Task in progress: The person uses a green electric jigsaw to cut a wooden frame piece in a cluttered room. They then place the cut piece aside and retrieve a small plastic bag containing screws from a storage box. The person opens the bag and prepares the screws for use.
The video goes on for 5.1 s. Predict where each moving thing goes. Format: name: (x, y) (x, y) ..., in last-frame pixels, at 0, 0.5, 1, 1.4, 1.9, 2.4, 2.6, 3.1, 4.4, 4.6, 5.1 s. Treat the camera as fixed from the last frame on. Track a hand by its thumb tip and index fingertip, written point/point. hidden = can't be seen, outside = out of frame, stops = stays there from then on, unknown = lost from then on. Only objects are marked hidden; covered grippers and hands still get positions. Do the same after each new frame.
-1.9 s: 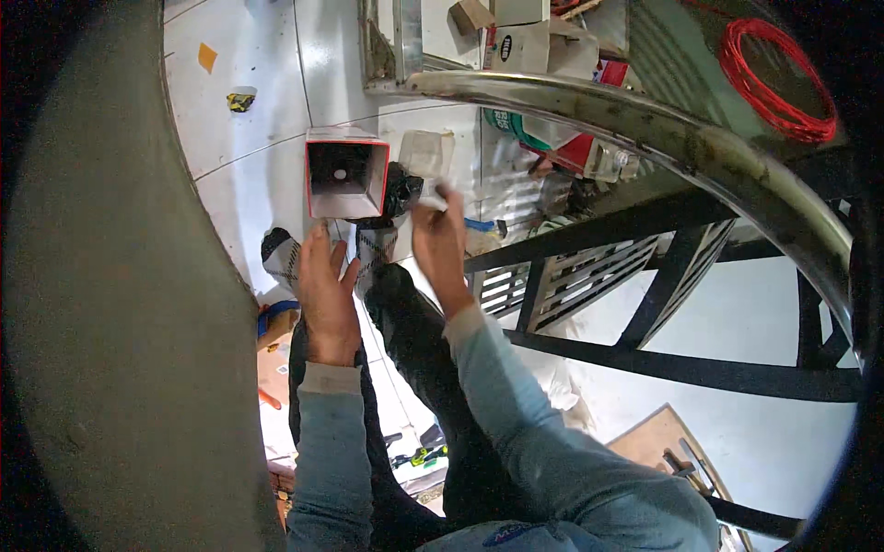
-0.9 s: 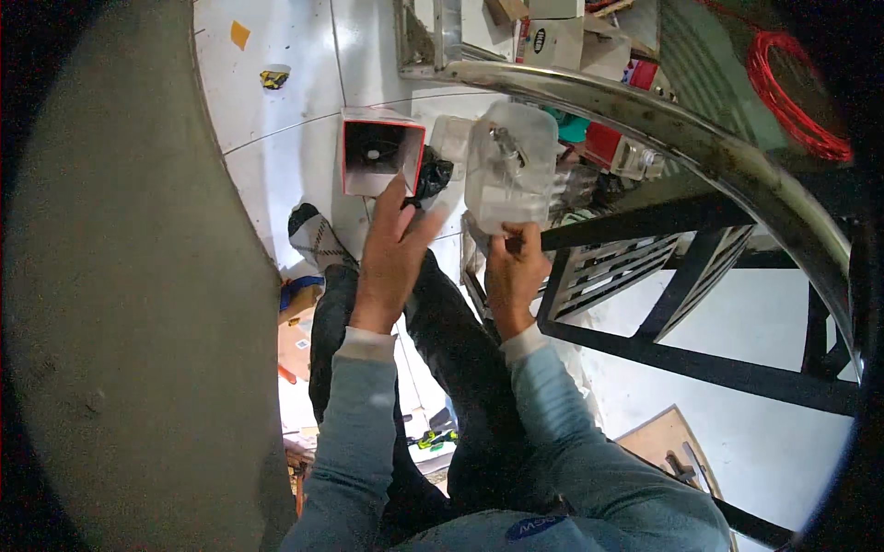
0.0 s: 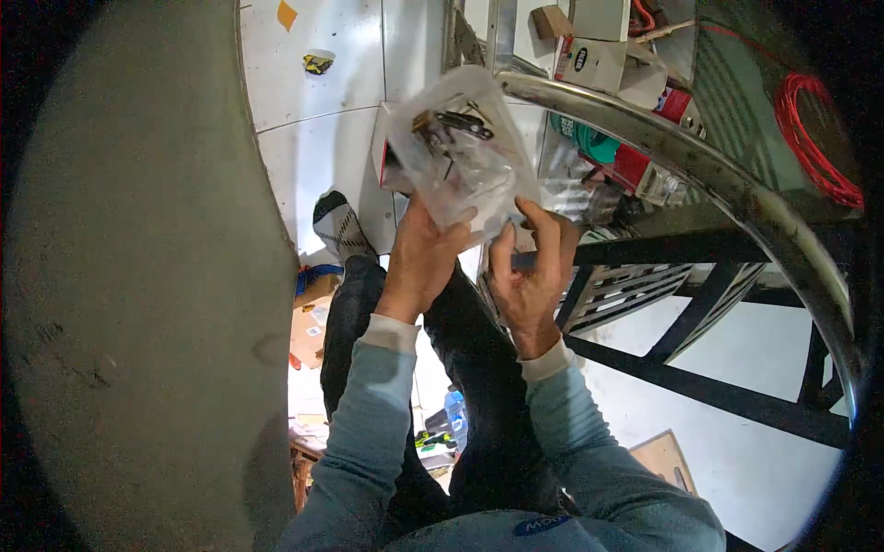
large clear plastic container: (461, 155) (466, 159) (498, 174) (444, 150) (377, 134) (393, 137) (396, 136) (399, 136) (389, 131) (388, 133) (376, 130)
small clear bag of screws: (477, 177) (469, 181) (510, 238) (501, 240) (505, 166) (504, 155) (501, 156) (499, 152) (484, 143) (499, 152) (522, 184)
small dark metal part: (467, 126) (476, 146) (502, 206) (501, 207) (506, 164) (504, 145) (504, 146) (504, 143) (498, 137) stops
left hand: (470, 225)/(455, 176) (458, 220)/(436, 170) (448, 219)/(431, 170) (431, 205)/(417, 168) (373, 196)/(348, 164) (378, 193)/(350, 164) (377, 193)/(352, 165) (374, 187)/(350, 162) (367, 180)/(347, 160) (366, 181)/(345, 161) (373, 180)/(356, 161)
right hand: (507, 231)/(526, 198) (500, 208)/(500, 194) (523, 276)/(523, 273) (514, 284)/(513, 276) (497, 202)/(504, 195) (492, 176)/(494, 171) (492, 180)/(495, 173) (492, 172)/(495, 161) (498, 149)/(502, 140) (516, 154)/(516, 152) (545, 181)/(532, 166)

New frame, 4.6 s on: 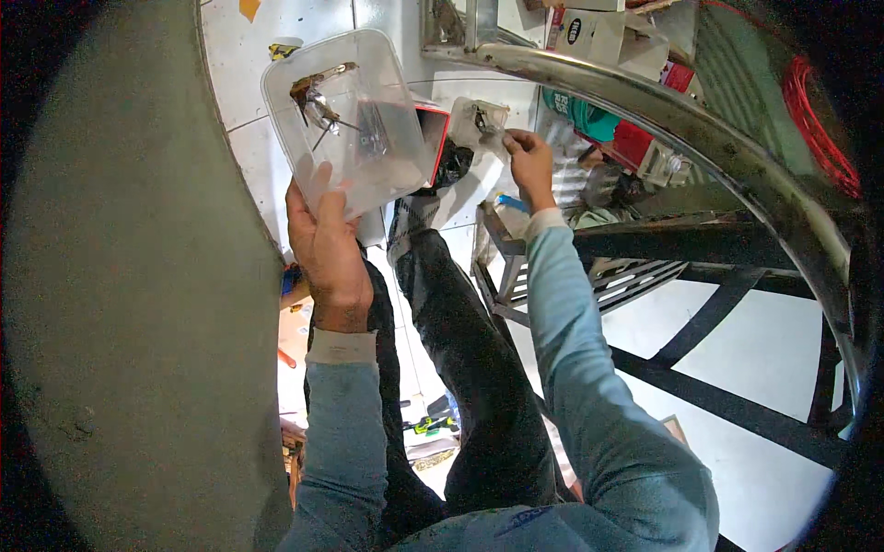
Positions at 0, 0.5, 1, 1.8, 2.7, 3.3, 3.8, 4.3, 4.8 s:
large clear plastic container: (347, 124) (334, 119) (296, 124) (265, 132) (222, 143) (251, 125) (401, 122) (505, 179) (545, 129)
small clear bag of screws: (486, 132) (512, 167) (369, 239) (351, 222) (382, 174) (372, 195) (378, 200) (383, 205) (389, 209)
left hand: (332, 179)/(311, 157) (339, 177)/(323, 155) (316, 186)/(317, 156) (300, 193)/(311, 158) (287, 189)/(323, 144) (294, 186)/(323, 148) (391, 205)/(391, 187) (446, 207)/(416, 183) (409, 187)/(380, 176)
right hand: (505, 134)/(505, 131) (538, 163)/(522, 146) (421, 197)/(412, 174) (453, 138)/(467, 131) (379, 186)/(381, 181) (382, 200)/(384, 191) (488, 181)/(456, 155) (509, 219)/(513, 194) (532, 156)/(541, 152)

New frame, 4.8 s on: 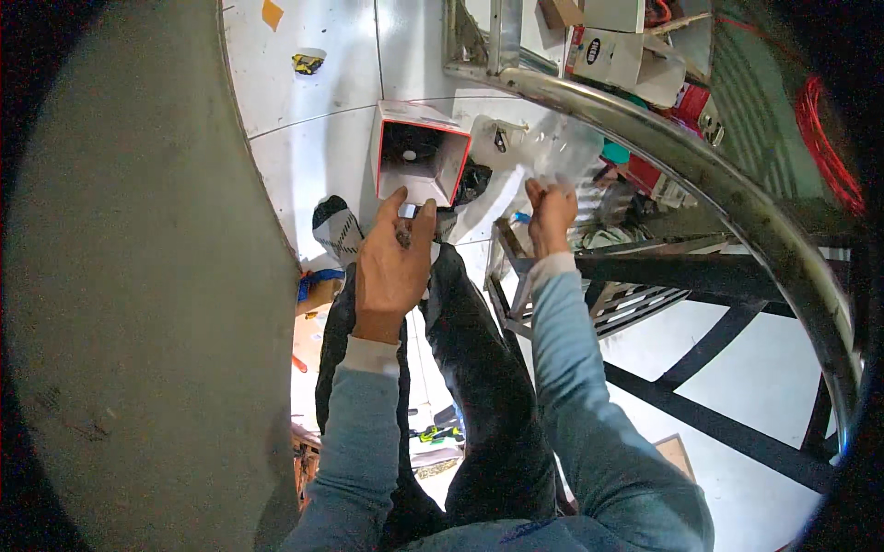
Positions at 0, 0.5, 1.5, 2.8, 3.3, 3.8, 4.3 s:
red-edged cardboard box: (421, 156) (421, 156) (421, 156) (506, 208) (549, 373) hidden hidden
small clear bag of screws: (406, 229) (403, 230) (398, 233) (423, 283) (439, 417) outside outside
left hand: (426, 209)/(398, 196) (419, 206)/(390, 195) (420, 211)/(396, 199) (385, 283)/(398, 245) (372, 425)/(384, 378) outside outside
right hand: (546, 176)/(554, 171) (557, 164)/(569, 154) (469, 202)/(470, 201) (492, 230)/(491, 205) (521, 435)/(506, 383) outside outside

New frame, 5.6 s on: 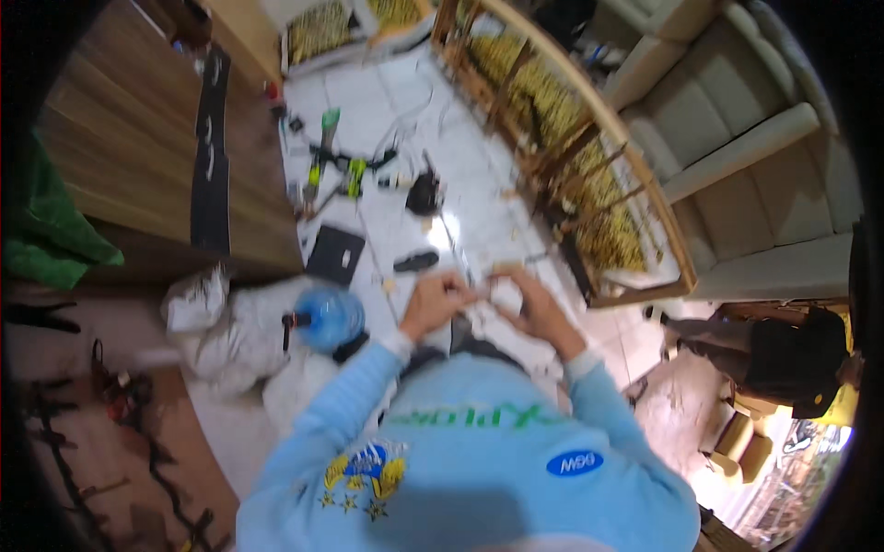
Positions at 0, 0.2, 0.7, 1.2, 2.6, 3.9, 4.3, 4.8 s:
small clear bag of screws: (478, 290) (443, 229) (399, 197) (432, 130) outside outside outside hidden
left hand: (480, 297)/(465, 298) (451, 242)/(432, 246) (398, 197)/(391, 191) (409, 127)/(434, 132) outside outside outside (402, 9)/(404, 12)
right hand: (495, 306)/(494, 278) (467, 240)/(462, 216) (410, 198)/(409, 198) (446, 122)/(443, 128) outside outside outside (328, 68)/(324, 77)

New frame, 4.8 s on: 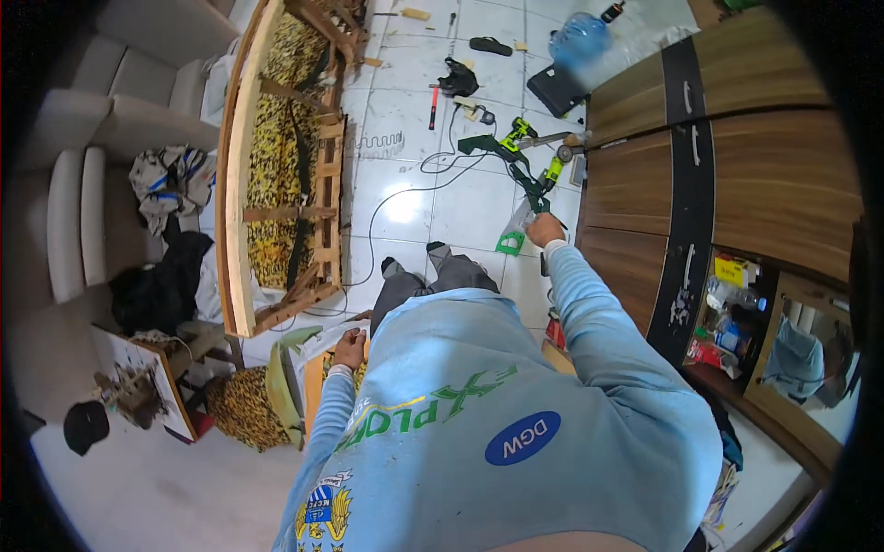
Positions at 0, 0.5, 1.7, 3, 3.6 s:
green cordless drill: (517, 135) (517, 135) (520, 136) (454, 257) (401, 317)
left hand: (366, 331)/(363, 333) (360, 282)/(358, 286) (440, 302)/(436, 308) (311, 379)/(318, 385) (233, 345)/(234, 343)
right hand: (532, 226)/(537, 223) (560, 230)/(561, 225) (512, 144)/(528, 146) (451, 263)/(454, 261) (391, 309)/(395, 312)

